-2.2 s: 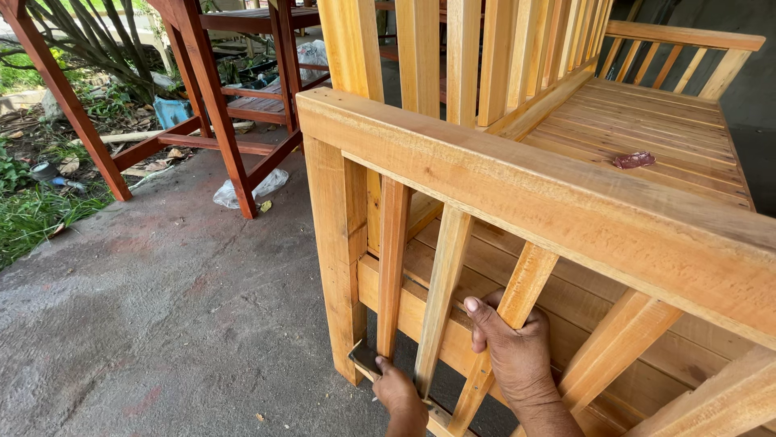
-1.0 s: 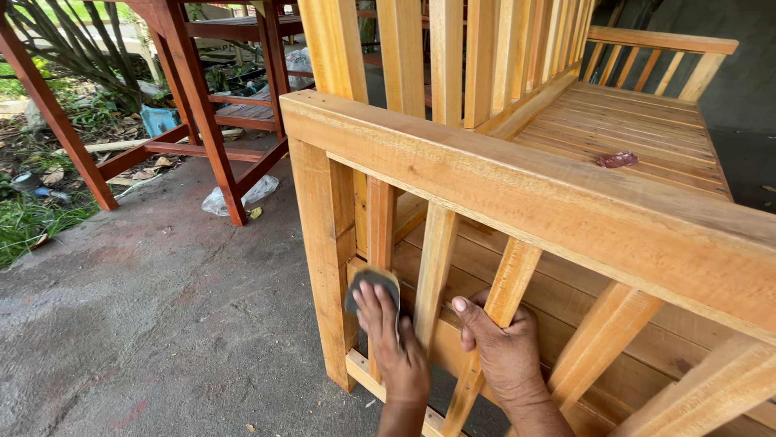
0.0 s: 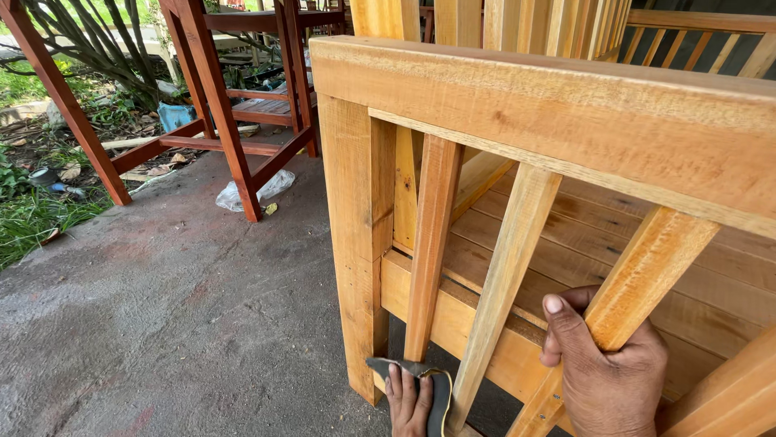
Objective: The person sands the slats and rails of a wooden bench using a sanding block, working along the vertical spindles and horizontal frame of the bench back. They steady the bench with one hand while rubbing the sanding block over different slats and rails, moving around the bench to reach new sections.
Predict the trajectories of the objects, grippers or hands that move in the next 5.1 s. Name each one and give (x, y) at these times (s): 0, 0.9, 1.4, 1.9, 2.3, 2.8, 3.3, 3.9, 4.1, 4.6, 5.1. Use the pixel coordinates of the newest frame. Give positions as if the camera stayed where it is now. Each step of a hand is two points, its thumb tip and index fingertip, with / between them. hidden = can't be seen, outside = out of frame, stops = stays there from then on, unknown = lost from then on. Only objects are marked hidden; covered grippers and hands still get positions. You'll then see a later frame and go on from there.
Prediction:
dark gray folded sandpaper: (415, 381) (415, 389) (417, 379) (419, 347) (422, 349) (414, 382) (418, 360) (417, 235) (414, 255) (399, 310) (399, 332)
left hand: (443, 390)/(428, 357) (444, 398)/(425, 362) (444, 390)/(420, 354) (460, 367)/(426, 327) (457, 359)/(438, 322) (437, 391)/(429, 361) (439, 376)/(422, 337) (464, 268)/(431, 230) (446, 280)/(414, 244) (417, 314)/(397, 300) (408, 335)/(389, 324)
right hand: (553, 299)/(557, 306) (557, 299)/(603, 292) (555, 298)/(602, 294) (554, 301)/(597, 298) (553, 300)/(599, 296) (556, 299)/(600, 296) (554, 300)/(596, 298) (537, 309)/(555, 299) (548, 306)/(535, 299) (535, 301)/(529, 303) (533, 301)/(526, 304)

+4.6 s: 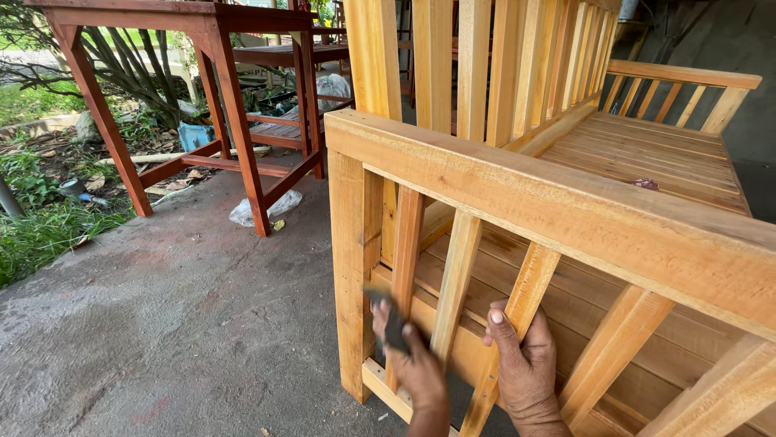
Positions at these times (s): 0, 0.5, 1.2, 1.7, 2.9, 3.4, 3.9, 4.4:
dark gray folded sandpaper: (388, 318) (388, 339) (432, 305) (426, 326) (431, 360) (441, 337) (457, 304) (457, 270)
left hand: (403, 322)/(387, 310) (396, 341)/(380, 331) (454, 340)/(435, 316) (456, 351)/(429, 332) (451, 360)/(427, 328) (476, 348)/(454, 308) (482, 330)/(467, 286) (484, 310)/(467, 271)
right hand: (496, 311)/(493, 313) (495, 311)/(490, 314) (504, 310)/(486, 312) (513, 304)/(482, 309) (528, 302)/(490, 281) (529, 315)/(483, 300) (541, 322)/(501, 307) (544, 319)/(499, 305)

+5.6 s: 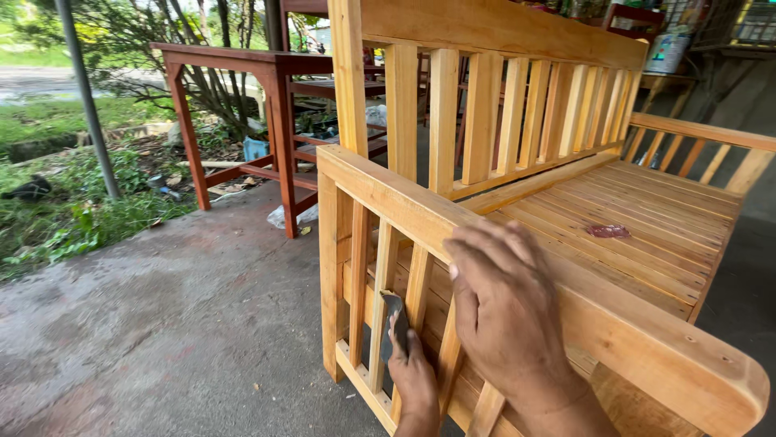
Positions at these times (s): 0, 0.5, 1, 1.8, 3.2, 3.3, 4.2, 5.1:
dark gray folded sandpaper: (395, 323) (392, 279) (398, 265) (395, 364) (407, 340) (412, 294) (409, 268) (405, 327)
left hand: (412, 319)/(399, 297) (414, 290)/(398, 272) (420, 276)/(404, 255) (410, 367)/(402, 345) (422, 363)/(414, 327) (430, 332)/(420, 298) (435, 310)/(420, 276) (422, 360)/(406, 335)
right hand: (454, 261)/(453, 234) (465, 266)/(461, 225) (461, 271)/(464, 271) (458, 373)/(452, 332) (467, 350)/(452, 338) (468, 351)/(458, 335) (464, 344)/(448, 332) (457, 343)/(446, 342)

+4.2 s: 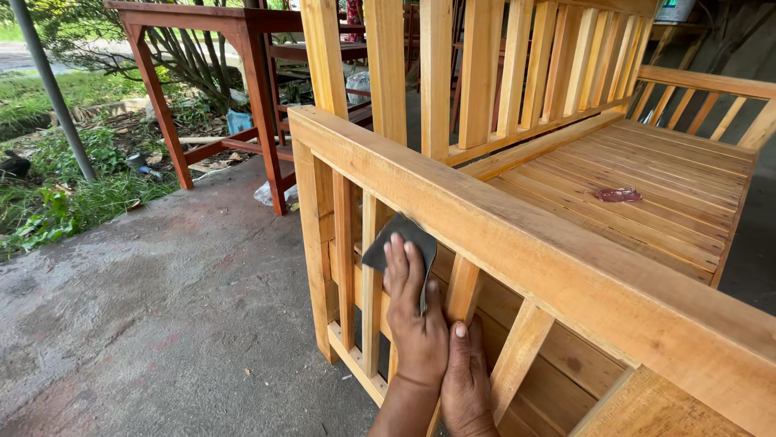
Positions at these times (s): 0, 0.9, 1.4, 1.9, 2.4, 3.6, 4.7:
dark gray folded sandpaper: (401, 245) (400, 306) (391, 346) (396, 365) (395, 361) (387, 320) (394, 312)
left hand: (431, 290)/(413, 254) (419, 339)/(402, 314) (407, 362)/(404, 349) (408, 369)/(401, 359) (415, 374)/(405, 350) (410, 337)/(403, 323) (416, 334)/(413, 322)
right hand: (463, 324)/(446, 310) (456, 323)/(444, 321) (450, 324)/(447, 315) (437, 325)/(445, 317) (435, 324)/(442, 317) (445, 318)/(456, 308) (466, 311)/(450, 315)

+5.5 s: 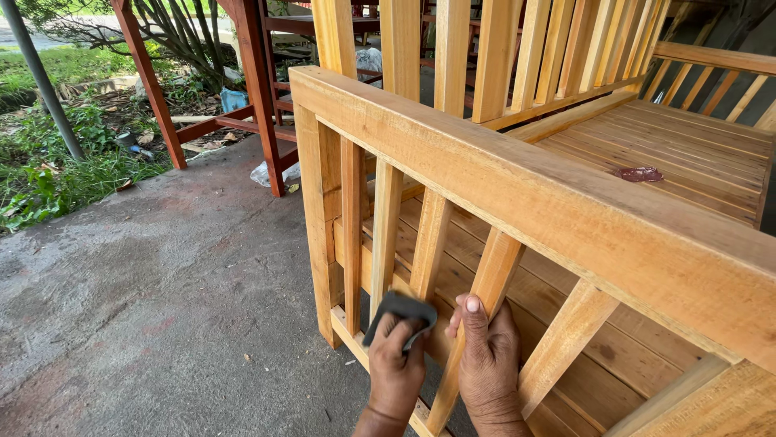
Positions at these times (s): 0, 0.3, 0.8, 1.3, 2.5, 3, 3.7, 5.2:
dark gray folded sandpaper: (401, 318) (403, 310) (402, 304) (397, 304) (398, 282) (396, 285) (393, 306) (400, 291)
left hand: (424, 331)/(426, 317) (422, 326)/(423, 312) (420, 325)/(425, 303) (417, 310)/(411, 301) (406, 277)/(400, 274) (399, 271)/(394, 267) (401, 289)/(395, 281) (410, 276)/(407, 273)

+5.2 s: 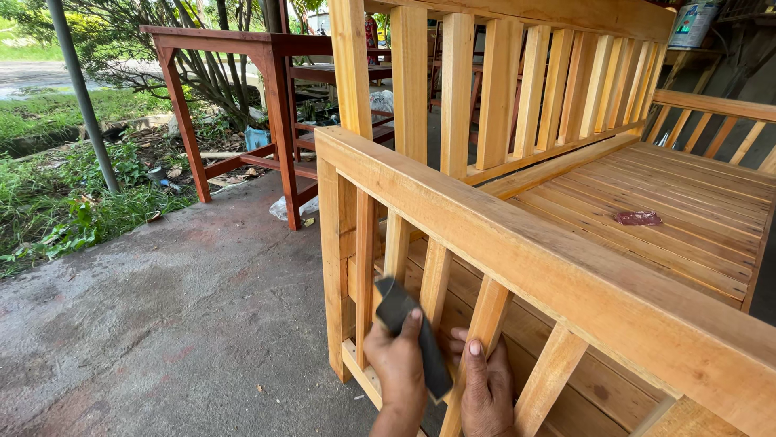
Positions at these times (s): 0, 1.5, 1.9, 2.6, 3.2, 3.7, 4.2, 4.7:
dark gray folded sandpaper: (409, 325) (387, 262) (387, 291) (394, 317) (390, 359) (394, 421) (391, 419) (382, 413)
left hand: (418, 311)/(416, 308) (399, 296)/(402, 282) (398, 308)/(403, 289) (393, 348)/(402, 331) (393, 382)/(401, 364) (400, 404)/(385, 396) (402, 411)/(390, 400) (394, 404)/(386, 397)
right hand: (480, 340)/(462, 331) (484, 343)/(471, 338) (485, 342)/(475, 338) (495, 343)/(487, 340) (496, 342)/(488, 340) (493, 340)/(489, 342) (486, 337)/(483, 339) (478, 339)/(479, 339)

